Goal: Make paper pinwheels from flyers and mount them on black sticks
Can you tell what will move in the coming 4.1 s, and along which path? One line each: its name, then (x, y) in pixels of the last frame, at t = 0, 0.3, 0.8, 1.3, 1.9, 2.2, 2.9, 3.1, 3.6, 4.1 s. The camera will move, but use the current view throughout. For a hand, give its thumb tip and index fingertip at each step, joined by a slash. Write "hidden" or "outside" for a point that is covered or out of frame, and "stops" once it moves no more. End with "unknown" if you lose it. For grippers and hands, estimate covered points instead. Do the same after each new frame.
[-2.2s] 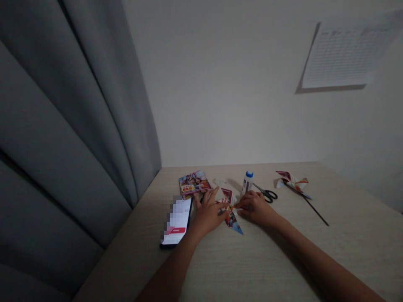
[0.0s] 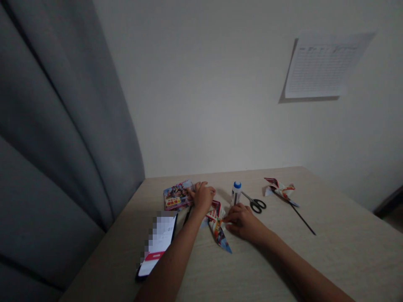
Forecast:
left hand: (214, 193)/(216, 192) (213, 192)/(215, 192) (216, 203)/(217, 203) (216, 217)/(219, 217) (220, 220)/(221, 217) (220, 220)/(222, 219) (219, 215)/(221, 218) (219, 215)/(221, 216) (218, 215)/(220, 216) (215, 221)/(214, 218)
right hand: (227, 227)/(223, 223) (227, 228)/(222, 223) (226, 218)/(223, 217) (224, 215)/(224, 218) (222, 217)/(222, 221) (223, 217)/(224, 223) (225, 215)/(224, 216) (225, 216)/(224, 216) (225, 216)/(224, 216) (227, 220)/(226, 221)

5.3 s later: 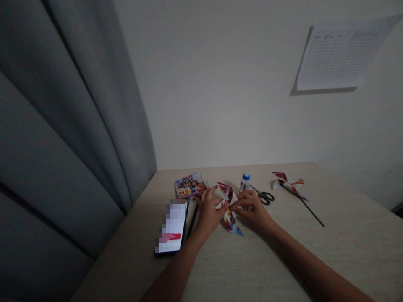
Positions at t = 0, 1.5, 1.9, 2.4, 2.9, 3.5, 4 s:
right hand: (233, 208)/(232, 208) (233, 207)/(232, 208) (234, 207)/(238, 201) (232, 208)/(231, 199) unknown

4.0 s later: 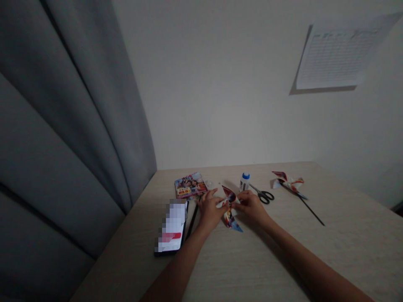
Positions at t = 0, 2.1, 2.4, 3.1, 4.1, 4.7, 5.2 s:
thin black stick: (192, 221) (192, 221) (192, 221) (189, 233) (202, 222) (203, 217) (201, 215)
left hand: (226, 204)/(226, 203) (228, 206)/(227, 205) (228, 206)/(225, 201) (198, 206)/(199, 205) (208, 208)/(208, 208) stops

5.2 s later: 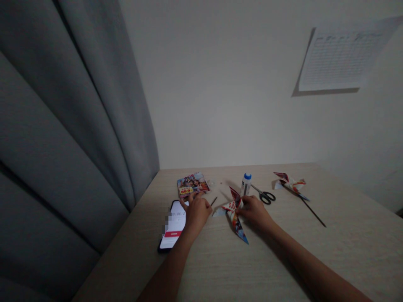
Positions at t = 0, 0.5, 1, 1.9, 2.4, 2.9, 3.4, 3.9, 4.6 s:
printed paper pinwheel: (235, 211) (236, 208) (239, 203) (234, 206) (234, 207) (234, 206) (234, 206) (234, 205) (241, 208)
thin black stick: (203, 214) (203, 206) (201, 205) (212, 209) (214, 208) (215, 207) (215, 207) (216, 206) (218, 212)
left hand: (209, 209)/(210, 209) (209, 201)/(211, 200) (207, 200)/(211, 196) (220, 206)/(221, 206) (220, 207)/(223, 207) (221, 206)/(223, 206) (221, 205)/(223, 205) (220, 205)/(223, 204) (223, 211)/(223, 207)
right hand: (238, 210)/(237, 204) (240, 206)/(237, 200) (243, 203)/(242, 201) (240, 208)/(236, 204) (242, 205)/(237, 203) (242, 203)/(238, 201) (243, 203)/(237, 199) (242, 202)/(238, 199) (242, 209)/(245, 212)

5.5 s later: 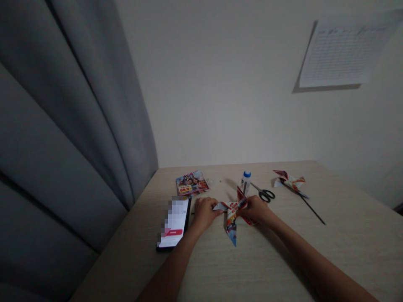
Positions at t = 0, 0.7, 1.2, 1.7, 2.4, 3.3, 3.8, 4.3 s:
left hand: (222, 212)/(219, 208) (221, 212)/(217, 197) stops
right hand: (238, 213)/(241, 212) (237, 211)/(240, 211) (237, 209)/(240, 209) (237, 210)/(239, 209) (237, 209)/(239, 207) stops

